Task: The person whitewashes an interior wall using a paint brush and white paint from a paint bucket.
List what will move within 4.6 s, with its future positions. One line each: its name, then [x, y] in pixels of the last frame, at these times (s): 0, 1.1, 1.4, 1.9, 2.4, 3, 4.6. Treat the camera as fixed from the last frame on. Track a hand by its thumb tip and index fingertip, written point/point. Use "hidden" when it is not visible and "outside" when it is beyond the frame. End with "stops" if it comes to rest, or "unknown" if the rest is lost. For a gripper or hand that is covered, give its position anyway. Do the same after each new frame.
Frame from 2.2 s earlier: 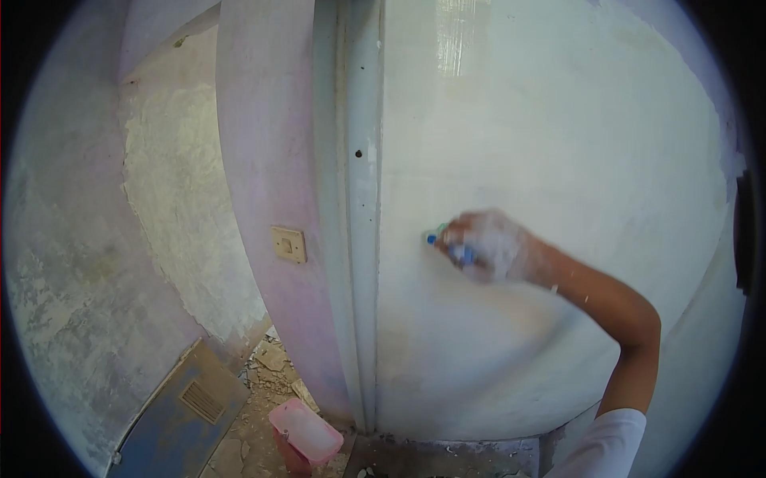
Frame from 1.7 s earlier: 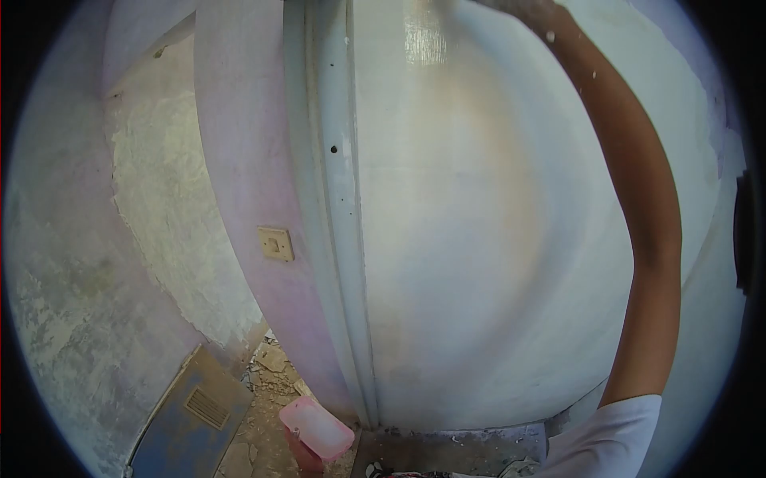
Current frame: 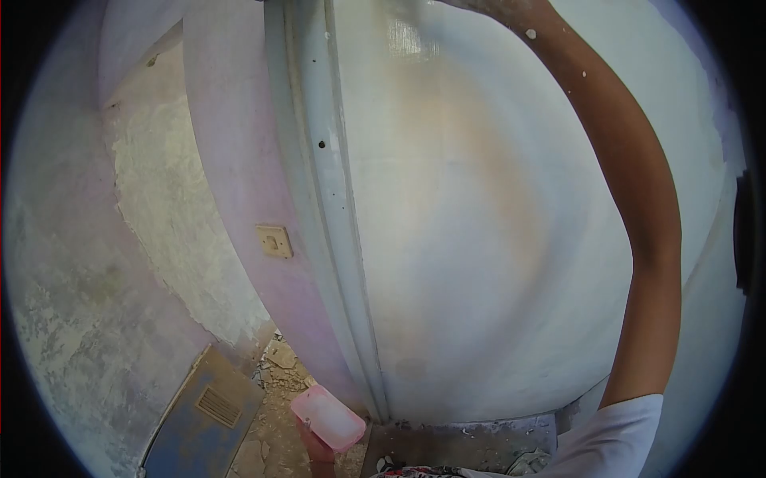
blue-handled paint brush with green bristles: hidden hidden hidden hidden outside hidden [418, 117]

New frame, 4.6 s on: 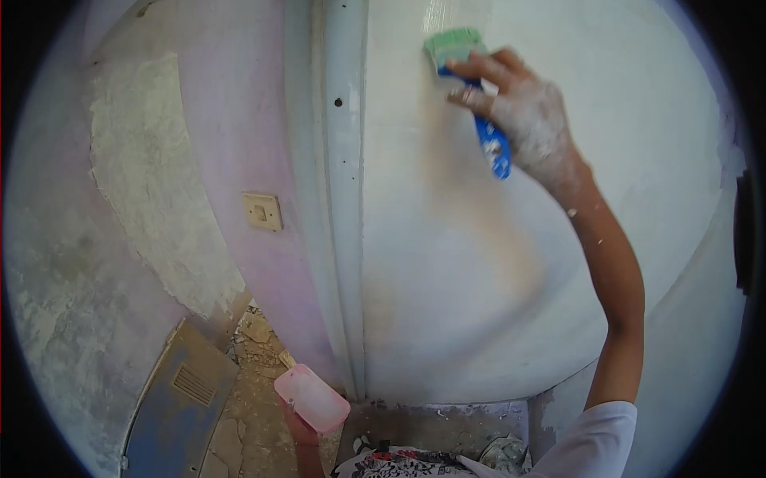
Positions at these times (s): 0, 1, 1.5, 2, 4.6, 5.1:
blue-handled paint brush with green bristles: [469, 86] [473, 17] [438, 155] [486, 2] hidden [473, 279]
pink plastic paint container: [311, 398] [317, 398] [309, 395] [322, 397] hidden [329, 404]
right hand: [476, 118]/[454, 101] outside [437, 172]/[433, 164] outside unknown

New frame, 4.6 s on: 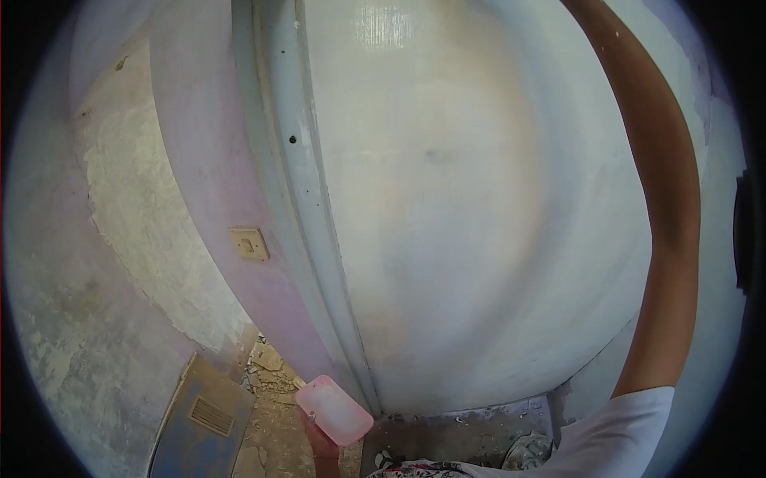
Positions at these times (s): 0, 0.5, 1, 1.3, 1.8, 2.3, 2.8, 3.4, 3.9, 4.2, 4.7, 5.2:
blue-handled paint brush with green bristles: hidden [444, 283] outside [431, 321] [481, 374] [464, 397] [438, 396] [445, 380] [428, 364] [404, 335] [399, 365] [405, 315]
pink plastic paint container: hidden [332, 416] [357, 424] [365, 431] [391, 406] [427, 396] [435, 405] [373, 411] [255, 372] [238, 346] [277, 354] [283, 353]

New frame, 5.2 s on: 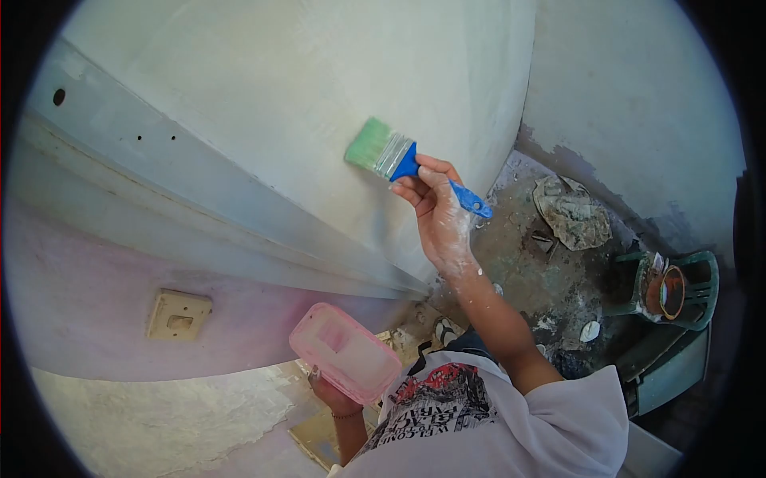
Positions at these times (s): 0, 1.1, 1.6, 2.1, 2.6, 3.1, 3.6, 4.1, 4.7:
blue-handled paint brush with green bristles: [406, 163] [435, 265] [409, 170] [392, 197] [430, 267] [368, 131] [392, 201] [410, 227] [452, 313]
pink plastic paint container: [345, 353] [350, 355] [359, 352] [361, 349] [364, 349] [380, 343] [376, 344] [390, 339] [409, 314]
left hand: [312, 366]/[325, 340] [317, 368]/[331, 344] [325, 362]/[339, 337] [325, 360]/[339, 334] [333, 361]/[339, 335] [351, 351]/[366, 329] [343, 350]/[358, 325] [368, 342]/[362, 313] [392, 329]/[360, 297]
right hand: [423, 173]/[416, 167] [433, 256]/[433, 256] [422, 180]/[418, 173] [386, 182]/[385, 183] [427, 250]/[426, 252] [378, 134]/[369, 126] [387, 185]/[384, 189] [411, 226]/[407, 224] [451, 317]/[449, 303]

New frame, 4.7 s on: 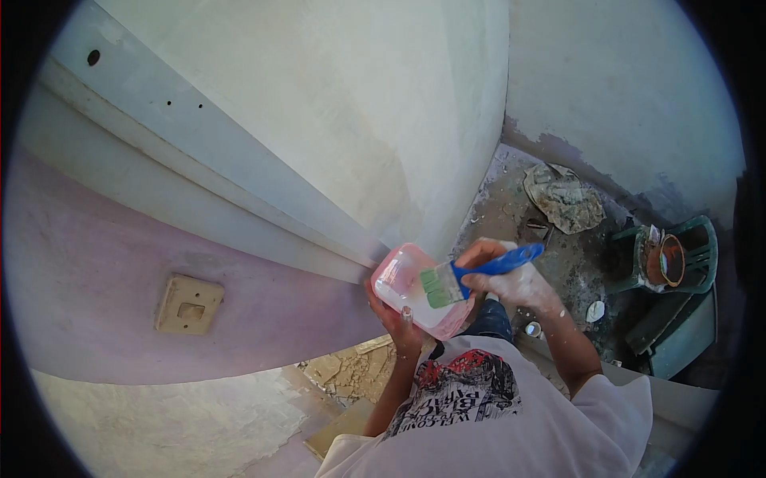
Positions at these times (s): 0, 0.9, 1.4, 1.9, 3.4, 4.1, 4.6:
blue-handled paint brush with green bristles: [466, 277] [431, 278] [463, 211] [440, 99] [463, 277] [440, 267] [480, 211]
pink plastic paint container: [421, 292] [428, 292] [414, 304] [416, 302] [413, 284] [423, 275] [420, 290]
left hand: [406, 306]/[370, 281] [411, 301]/[380, 274] [391, 317]/[370, 295] [394, 314]/[373, 291] [413, 305]/[364, 292] [441, 295]/[385, 287] [419, 308]/[375, 296]
right hand: [465, 281]/[461, 268] [423, 285]/[420, 282] [470, 207]/[464, 203] [455, 100]/[447, 95] [463, 274]/[459, 272] [435, 266]/[432, 262] [491, 206]/[484, 203]

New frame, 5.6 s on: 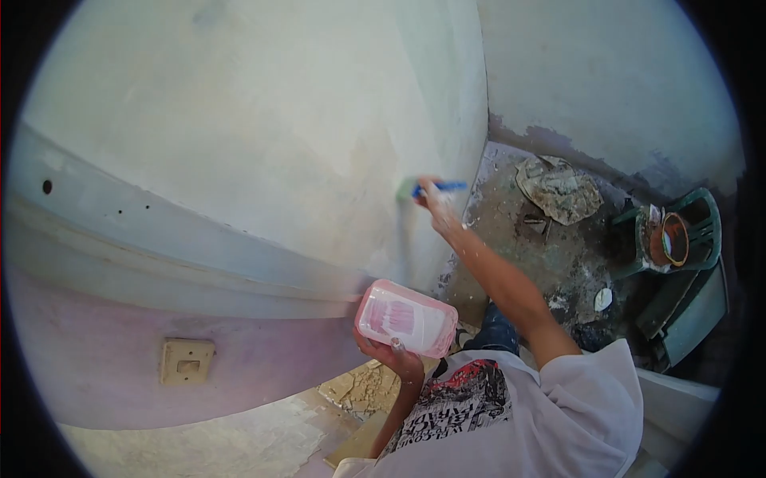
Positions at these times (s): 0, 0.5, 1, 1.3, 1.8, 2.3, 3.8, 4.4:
blue-handled paint brush with green bristles: [423, 189] [421, 205] [408, 131] [427, 238] [422, 167] [407, 193] [481, 242] [481, 271]
pink plastic paint container: [406, 319] [409, 318] [408, 320] [408, 319] [410, 323] [408, 327] [424, 316] [464, 289]
left hand: [395, 341]/[359, 324] [394, 339]/[360, 322] [395, 341]/[357, 321] [396, 342]/[358, 315] [390, 346]/[370, 312] [386, 352]/[362, 322] [402, 324]/[382, 299] [449, 265]/[458, 255]
right hand: [419, 180]/[419, 180] [422, 202]/[420, 202] [418, 127]/[410, 122] [427, 230]/[425, 231] [427, 167]/[422, 162] [403, 183]/[400, 187] [484, 237]/[481, 231] [481, 278]/[474, 266]

